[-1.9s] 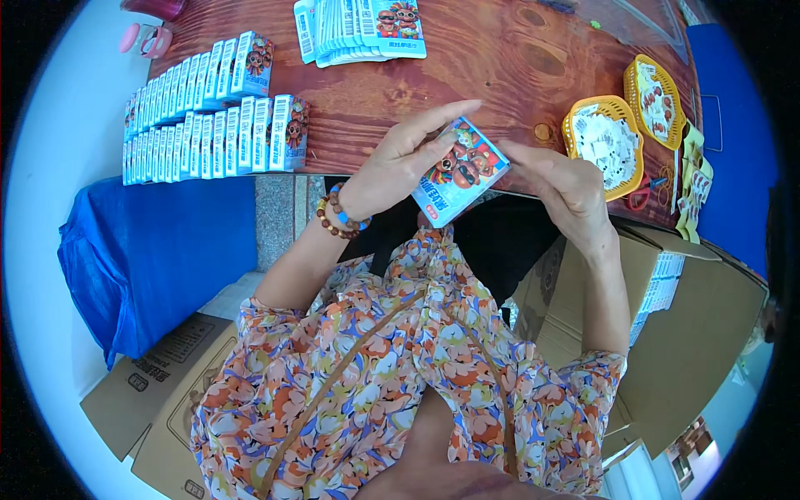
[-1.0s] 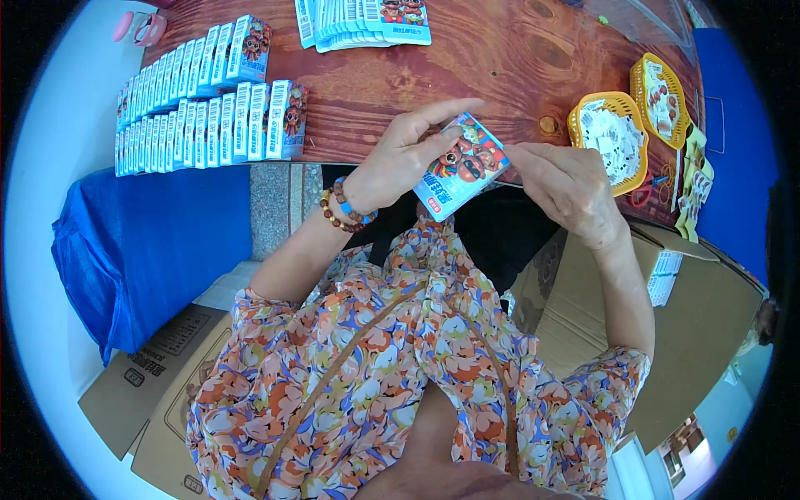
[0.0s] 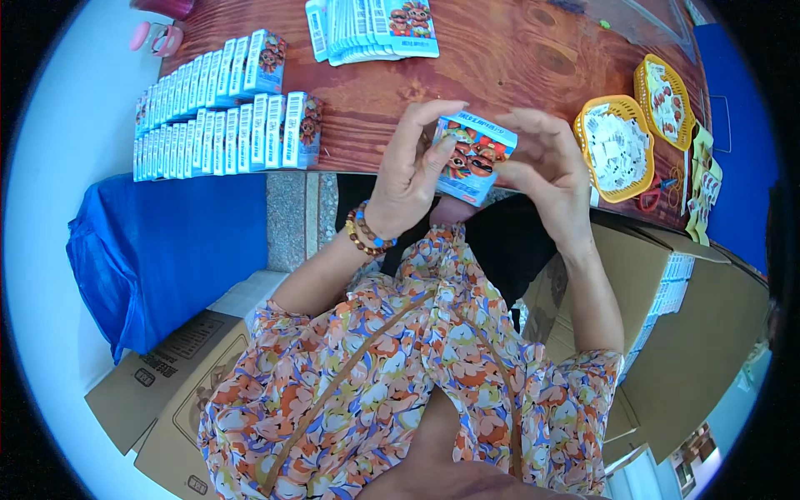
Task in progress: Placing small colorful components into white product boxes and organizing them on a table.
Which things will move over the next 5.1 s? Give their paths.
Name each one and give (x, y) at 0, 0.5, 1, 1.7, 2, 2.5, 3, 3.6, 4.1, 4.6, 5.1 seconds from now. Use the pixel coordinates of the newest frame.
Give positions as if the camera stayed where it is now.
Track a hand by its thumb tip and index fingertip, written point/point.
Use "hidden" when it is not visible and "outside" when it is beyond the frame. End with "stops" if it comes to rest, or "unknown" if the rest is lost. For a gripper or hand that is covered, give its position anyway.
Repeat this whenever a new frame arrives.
blue and white cartoon product box: (472, 157) (463, 192) (461, 194) (462, 188) (453, 183) (464, 138) (464, 154) (463, 147) (465, 152) (461, 151) (444, 125)
left hand: (459, 144)/(467, 110) (457, 169)/(468, 148) (448, 180)/(465, 157) (444, 182)/(460, 152) (448, 176)/(464, 153) (470, 174)/(448, 91) (473, 195)/(460, 108) (465, 185)/(455, 99) (461, 185)/(470, 104) (453, 180)/(461, 104) (462, 156)/(424, 69)
right hand: (497, 169)/(499, 136) (474, 190)/(465, 150) (469, 192)/(466, 153) (467, 181)/(468, 143) (459, 182)/(469, 146) (482, 169)/(502, 129) (506, 176)/(494, 150) (505, 162)/(489, 141) (495, 168)/(481, 147) (489, 170)/(472, 146) (465, 146)/(463, 112)

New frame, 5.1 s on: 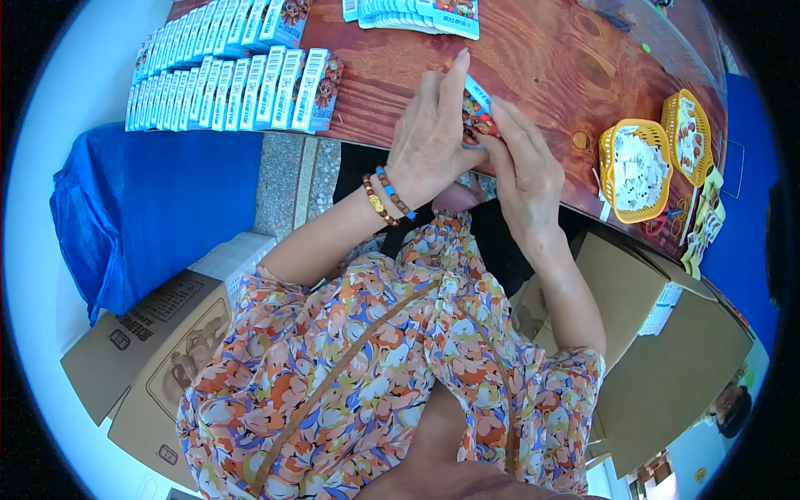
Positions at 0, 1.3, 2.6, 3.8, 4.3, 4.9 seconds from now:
blue and white cartoon product box: (475, 112) (314, 94) stops
blue and white cartoon product box: (454, 14) (475, 78) (502, 113) (486, 163) (500, 160) (547, 67)
left hand: (483, 147)/(466, 50) (457, 70)/(458, 32) (489, 117)/(485, 61) (481, 162)/(488, 100) (494, 157)/(516, 104) (516, 105)/outside
right hand: (491, 139)/(496, 104) (481, 137)/(471, 103) (541, 111)/(543, 89) (534, 139)/(520, 119) (541, 151)/(538, 117) (575, 54)/(552, 38)

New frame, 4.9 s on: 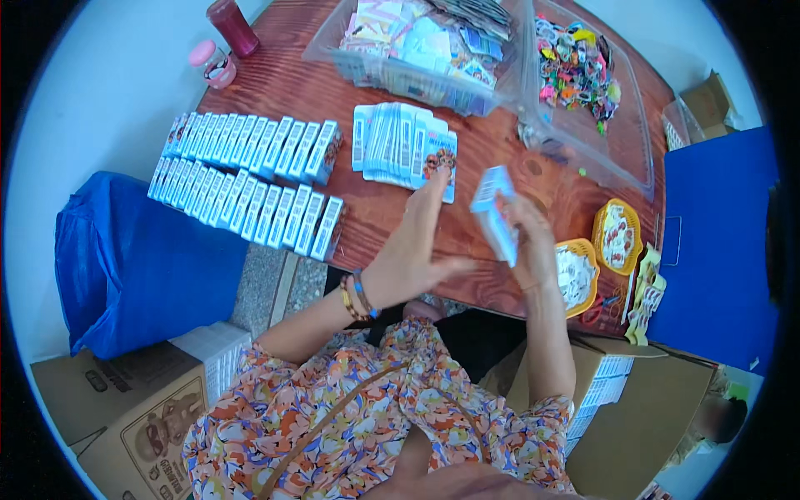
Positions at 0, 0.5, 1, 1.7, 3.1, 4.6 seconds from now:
blue and white cartoon product box: (496, 212) (403, 211) (207, 196) (146, 250) (458, 183) (507, 214)
blue illustrated card packet: hidden hidden hidden hidden (462, 184) (510, 215)
left hand: (470, 249)/(445, 169) (430, 243)/(393, 174) (248, 227)/(197, 190) (169, 256)/(139, 262) (466, 222)/(445, 144) (501, 243)/(504, 181)
right hand: (516, 202)/(502, 189) (475, 53)/(488, 50) (507, 49)/(513, 47) (546, 20)/(548, 7) (588, 146)/(591, 129) (557, 142)/(555, 141)

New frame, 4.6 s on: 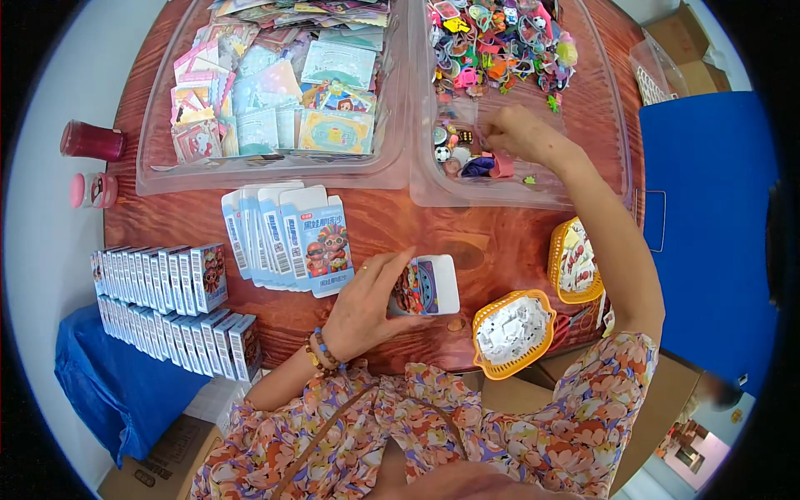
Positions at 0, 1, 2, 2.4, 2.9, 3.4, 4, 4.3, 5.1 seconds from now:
blue and white cartoon product box: (422, 286) (424, 304) (421, 317) (425, 324) (419, 310) (418, 324) (437, 325) (441, 326) (413, 331)
blue illustrated card packet: (426, 286) (428, 302) (427, 311) (430, 316) (419, 305) (420, 321) (438, 322) (448, 321) (416, 325)
small pink toy: (501, 165) (444, 315) hidden hidden hidden hidden hidden hidden hidden
small teal toy: hidden (482, 346) (435, 335) hidden hidden hidden hidden hidden hidden
small white sachet: hidden hidden hidden hidden hidden (504, 290) (519, 302) hidden hidden
left hand: (423, 318)/(411, 247) (419, 324)/(402, 276) (421, 338)/(407, 290) (425, 347)/(411, 293) (418, 335)/(398, 284) (420, 352)/(403, 299) (431, 351)/(424, 298) (439, 346)/(431, 301) (425, 351)/(391, 291)
right hand: (491, 140)/(490, 137) (453, 316)/(443, 320) (447, 336)/(452, 338) (448, 315)/(452, 305) (523, 312)/(522, 293) (504, 296)/(511, 292) (527, 305)/(522, 299) (460, 334)/(459, 326) (430, 370)/(438, 372)

